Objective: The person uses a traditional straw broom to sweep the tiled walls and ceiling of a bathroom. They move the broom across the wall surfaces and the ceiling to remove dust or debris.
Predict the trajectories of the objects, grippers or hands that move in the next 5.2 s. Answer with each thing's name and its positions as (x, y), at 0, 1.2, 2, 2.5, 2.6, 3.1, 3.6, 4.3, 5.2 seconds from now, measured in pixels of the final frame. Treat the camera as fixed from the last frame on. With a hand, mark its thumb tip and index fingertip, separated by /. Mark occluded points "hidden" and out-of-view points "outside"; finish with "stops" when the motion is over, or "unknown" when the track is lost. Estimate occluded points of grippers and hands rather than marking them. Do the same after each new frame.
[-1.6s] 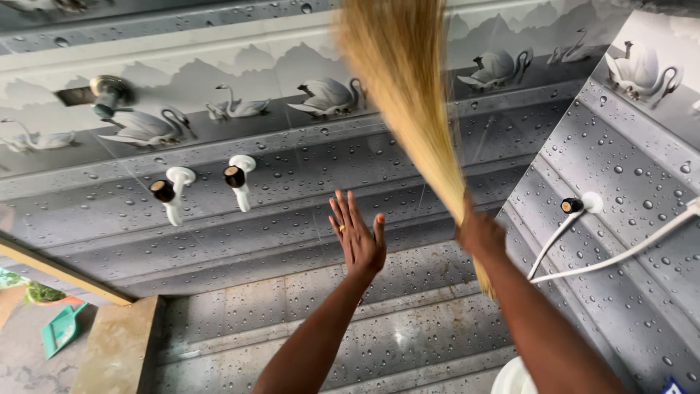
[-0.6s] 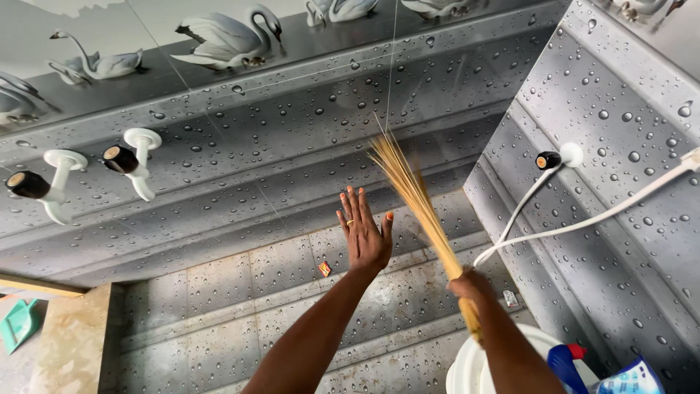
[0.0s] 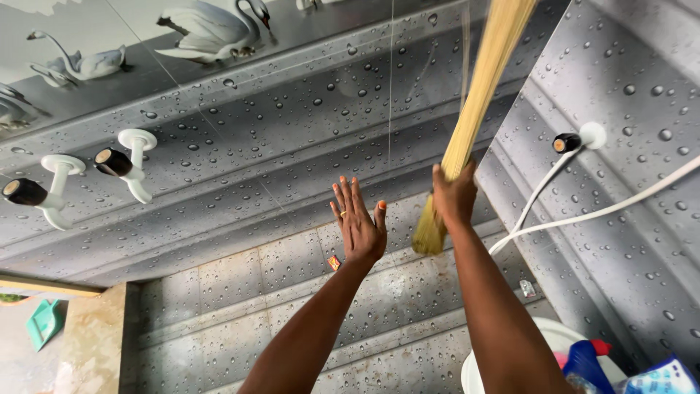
straw broom: (476, 109) (326, 219) (398, 213) (430, 196) (387, 204) (151, 291) (349, 247) (2, 322) (235, 294)
left hand: (383, 202)/(353, 179) (320, 221)/(295, 199) (281, 245)/(262, 229) (307, 261)/(291, 245) (296, 265)/(280, 249) (169, 276)/(156, 266) (150, 290)/(141, 278) outside (168, 300)/(156, 287)
right hand: (435, 170)/(460, 158) (324, 272)/(325, 261) (406, 252)/(416, 251) (417, 235)/(424, 235) (372, 240)/(375, 240) (219, 331)/(227, 326) (333, 275)/(344, 280) (40, 361)/(60, 349) (235, 323)/(243, 322)

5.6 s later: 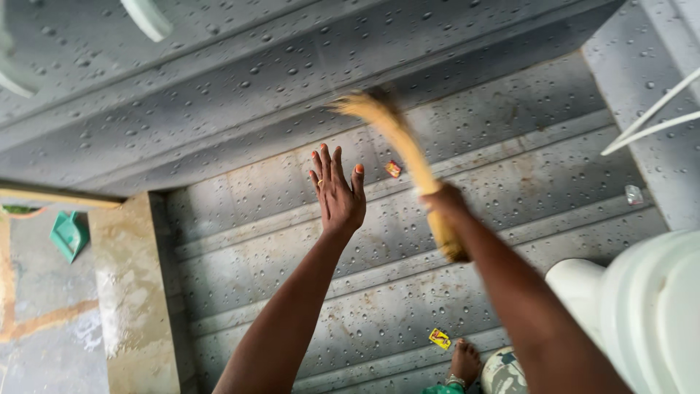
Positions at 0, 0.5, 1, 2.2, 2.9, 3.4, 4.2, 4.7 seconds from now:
straw broom: (411, 156) (565, 109) (496, 162) hidden hidden hidden hidden hidden
left hand: (360, 165)/(337, 146) (434, 150)/(410, 129) (508, 117)/(473, 82) unknown
right hand: (419, 198)/(424, 192) (545, 153)/(548, 153) (549, 184)/(547, 159) unknown

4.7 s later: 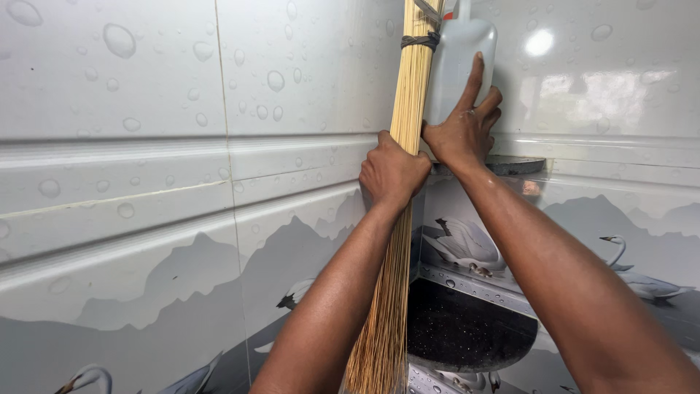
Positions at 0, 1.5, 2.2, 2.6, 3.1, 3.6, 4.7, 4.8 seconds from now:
straw broom: (401, 164) (414, 187) (432, 340) (409, 349) (410, 349) (423, 368) outside outside
white plastic jug with orange cap: (459, 88) outside (570, 317) (496, 278) (469, 265) (460, 276) stops
left hand: (418, 157)/(392, 147) (429, 191)/(403, 175) (448, 342)/(427, 320) (420, 340)/(399, 327) (425, 338)/(401, 329) (435, 376)/(416, 352) outside outside
right hand: (411, 121)/(486, 55) (545, 174)/outside (512, 344)/(580, 298) (459, 317)/(513, 277) (439, 324)/(484, 274) (472, 389)/(474, 341) outside/(697, 330) (699, 340)/(659, 324)

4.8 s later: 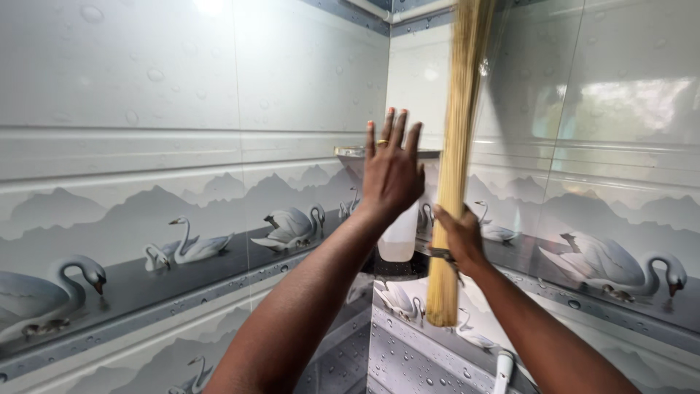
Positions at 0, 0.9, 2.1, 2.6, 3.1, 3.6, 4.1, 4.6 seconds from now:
straw broom: (456, 153) (404, 101) (391, 170) (425, 184) (519, 144) (565, 149) (581, 178) (526, 167)
left hand: (417, 162)/(414, 121) (318, 131)/(302, 93) (343, 151)/(328, 119) (359, 161)/(343, 130) (366, 157)/(350, 127) (404, 144)/(384, 108) (415, 153)/(391, 125) (391, 153)/(366, 125)
right hand: (433, 209)/(438, 212) (381, 123)/(383, 133) (380, 199)/(396, 198) (435, 214)/(458, 197) (530, 156)/(534, 139) (540, 168)/(557, 150) (547, 185)/(558, 164) (532, 184)/(532, 160)

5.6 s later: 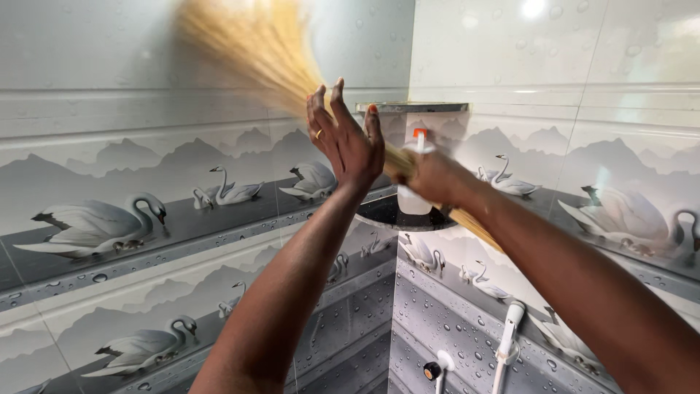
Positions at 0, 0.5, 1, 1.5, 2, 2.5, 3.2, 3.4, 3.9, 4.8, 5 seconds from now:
straw broom: (355, 134) (415, 121) (359, 57) outside outside outside outside outside outside outside outside
left hand: (370, 108)/(337, 78) (419, 173)/(409, 112) (387, 64)/(411, 13) outside outside outside outside outside outside outside outside
right hand: (399, 172)/(403, 154) (455, 168)/(464, 136) (517, 57)/(498, 22) outside outside outside outside outside outside outside outside

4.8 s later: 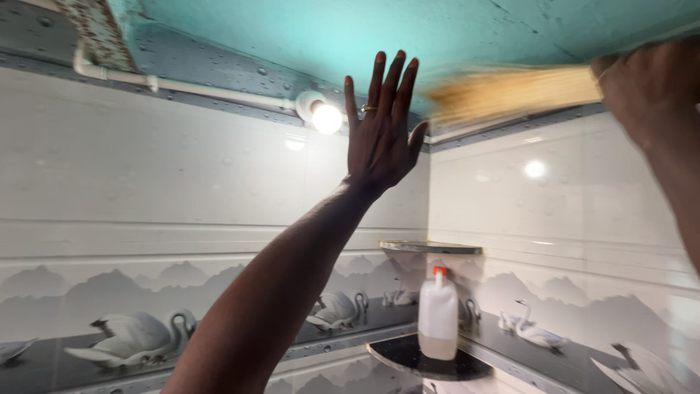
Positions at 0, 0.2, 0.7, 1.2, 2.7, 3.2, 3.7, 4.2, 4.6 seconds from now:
straw broom: (591, 84) (564, 76) outside hidden hidden outside hidden hidden hidden
left hand: (429, 124)/(412, 63) (440, 121)/(414, 65) (498, 130)/(465, 72) (553, 108)/(503, 49) outside outside outside unknown
right hand: (622, 73)/(625, 52) (656, 60)/(642, 30) outside unknown

